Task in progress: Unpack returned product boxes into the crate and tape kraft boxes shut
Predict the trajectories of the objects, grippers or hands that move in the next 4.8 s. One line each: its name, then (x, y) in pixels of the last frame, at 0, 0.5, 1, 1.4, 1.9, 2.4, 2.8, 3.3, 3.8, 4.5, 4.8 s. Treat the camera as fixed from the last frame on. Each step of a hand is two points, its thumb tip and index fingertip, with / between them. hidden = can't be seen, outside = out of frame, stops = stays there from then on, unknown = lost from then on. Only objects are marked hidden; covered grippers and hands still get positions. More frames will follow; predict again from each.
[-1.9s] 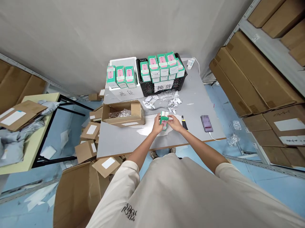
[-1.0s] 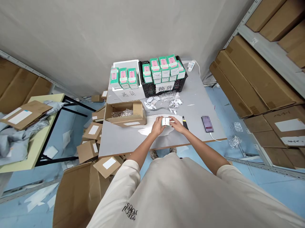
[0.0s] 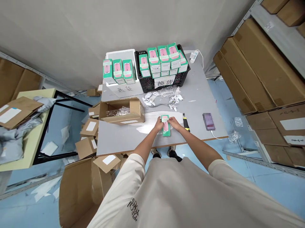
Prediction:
left hand: (164, 124)/(161, 116) (165, 121)/(161, 113) (167, 128)/(164, 118) (165, 128)/(162, 116) (161, 124)/(162, 117) (166, 125)/(163, 116) (165, 127)/(163, 117) (166, 127)/(166, 125) (166, 127)/(164, 117) (166, 127)/(169, 119) (165, 127)/(165, 119)
right hand: (168, 121)/(169, 120) (171, 120)/(172, 113) (171, 128)/(169, 118) (169, 127)/(167, 121) (168, 127)/(167, 122) (168, 131)/(169, 129) (171, 124)/(170, 119) (173, 123)/(170, 123) (172, 123)/(166, 119) (170, 121)/(166, 115) (173, 120)/(166, 117)

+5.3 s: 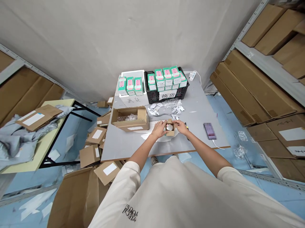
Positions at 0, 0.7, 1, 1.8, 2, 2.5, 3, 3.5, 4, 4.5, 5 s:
pink bottle in clear wrap: (170, 127) hidden hidden (166, 129) (165, 129) (167, 125) (168, 117) stops
left hand: (168, 132)/(168, 122) (169, 134)/(166, 122) (168, 134)/(166, 124) (168, 135)/(166, 124) (167, 135)/(166, 124) (168, 135)/(165, 124) (170, 124)/(166, 117) (170, 121)/(169, 114) (173, 123)/(168, 114) (169, 120)/(166, 113) (170, 122)/(165, 113)
right hand: (176, 125)/(172, 122) (169, 128)/(168, 128) (167, 128)/(169, 127) (167, 131)/(168, 129) (166, 131)/(167, 127) (169, 121)/(170, 116) (171, 109)/(174, 101) (175, 116)/(171, 111) (172, 118)/(173, 114) stops

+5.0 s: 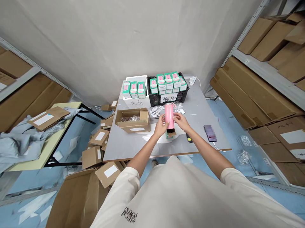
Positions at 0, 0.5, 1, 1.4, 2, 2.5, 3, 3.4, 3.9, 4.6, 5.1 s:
pink bottle in clear wrap: (169, 116) (169, 117) (169, 116) (169, 116) (167, 113) (171, 113) (174, 116) (173, 119) (172, 122) (171, 128) (171, 128)
left hand: (170, 121)/(165, 114) (171, 122)/(166, 114) (171, 120)/(167, 115) (166, 115)/(169, 117) (172, 120)/(165, 112) (172, 120)/(168, 112) (168, 126)/(167, 119) (166, 129)/(166, 127) (164, 128)/(165, 128) stops
right hand: (173, 117)/(173, 115) (173, 118)/(173, 115) (173, 118)/(174, 113) (172, 116)/(172, 113) (171, 116)/(172, 108) (168, 114)/(173, 106) (176, 112)/(179, 107) (175, 115)/(177, 110) (174, 118)/(176, 115) (171, 131)/(173, 127) (172, 127)/(172, 125)

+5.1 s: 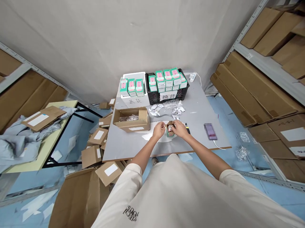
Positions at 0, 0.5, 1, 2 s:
left hand: (163, 128)/(165, 125) (165, 127)/(165, 123) (166, 127)/(167, 123) (169, 129)/(166, 122)

